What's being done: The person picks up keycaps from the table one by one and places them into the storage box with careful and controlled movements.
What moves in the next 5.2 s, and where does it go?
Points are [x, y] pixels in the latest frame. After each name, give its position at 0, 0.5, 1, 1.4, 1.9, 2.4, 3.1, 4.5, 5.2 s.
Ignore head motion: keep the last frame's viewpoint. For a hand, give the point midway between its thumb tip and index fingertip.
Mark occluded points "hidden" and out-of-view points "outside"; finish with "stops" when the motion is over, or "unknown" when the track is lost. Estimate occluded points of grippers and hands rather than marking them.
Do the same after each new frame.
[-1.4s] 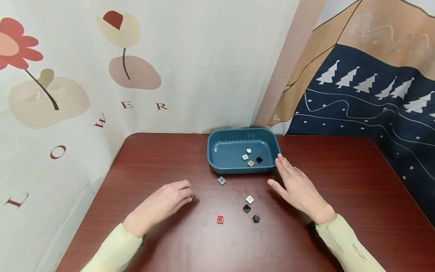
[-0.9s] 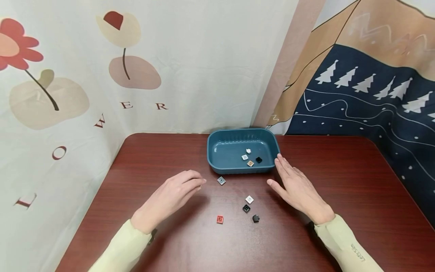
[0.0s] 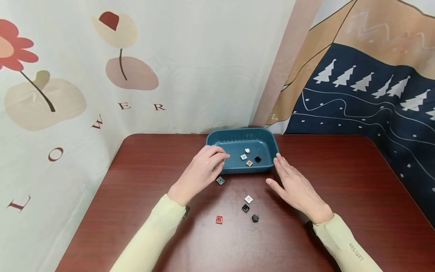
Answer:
left hand: [220, 160] [227, 160] [227, 159] [230, 155] [224, 168] [223, 191] [220, 195] [212, 194] [217, 173]

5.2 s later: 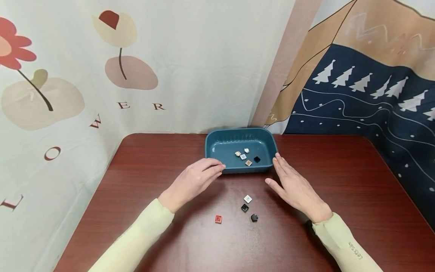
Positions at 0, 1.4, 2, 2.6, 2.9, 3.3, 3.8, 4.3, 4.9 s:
left hand: [217, 173] [223, 156] [224, 157] [224, 158] [221, 170] [219, 183] [223, 205] [221, 223] [217, 224]

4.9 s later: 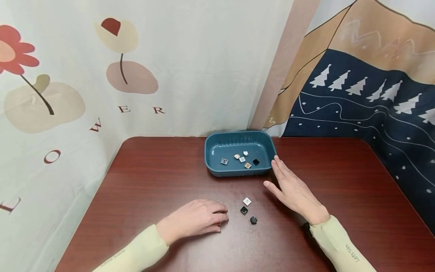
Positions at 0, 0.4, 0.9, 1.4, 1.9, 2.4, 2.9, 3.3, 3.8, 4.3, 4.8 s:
left hand: [217, 226] [211, 223] [209, 219] [212, 209] [208, 177] [215, 161] [223, 157] [227, 159] [227, 160] [219, 152] unknown

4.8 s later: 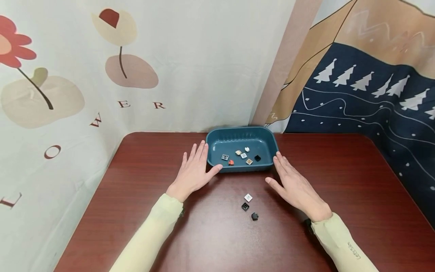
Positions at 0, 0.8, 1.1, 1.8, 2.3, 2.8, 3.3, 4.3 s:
white keycap: [248, 197] [248, 197] [248, 197] [248, 199] [252, 194] [261, 173] [259, 157] [251, 156]
right hand: [265, 169] [246, 189] [242, 197] [242, 201] [247, 195] [254, 174] [253, 158] [250, 153]

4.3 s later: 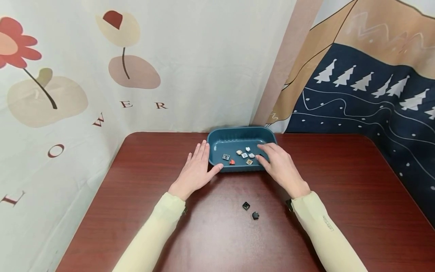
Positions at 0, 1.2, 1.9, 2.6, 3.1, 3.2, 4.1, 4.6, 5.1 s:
right hand: [251, 152] [235, 197] [233, 207] [235, 210] [238, 192] [240, 186] [252, 152] [250, 148] [251, 147]

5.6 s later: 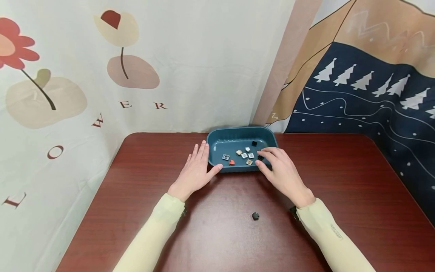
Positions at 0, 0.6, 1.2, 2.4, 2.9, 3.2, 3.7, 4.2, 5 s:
right hand: [251, 159] [250, 181] [242, 213] [248, 221] [248, 202] [249, 186] [246, 170] [240, 157] [234, 152]

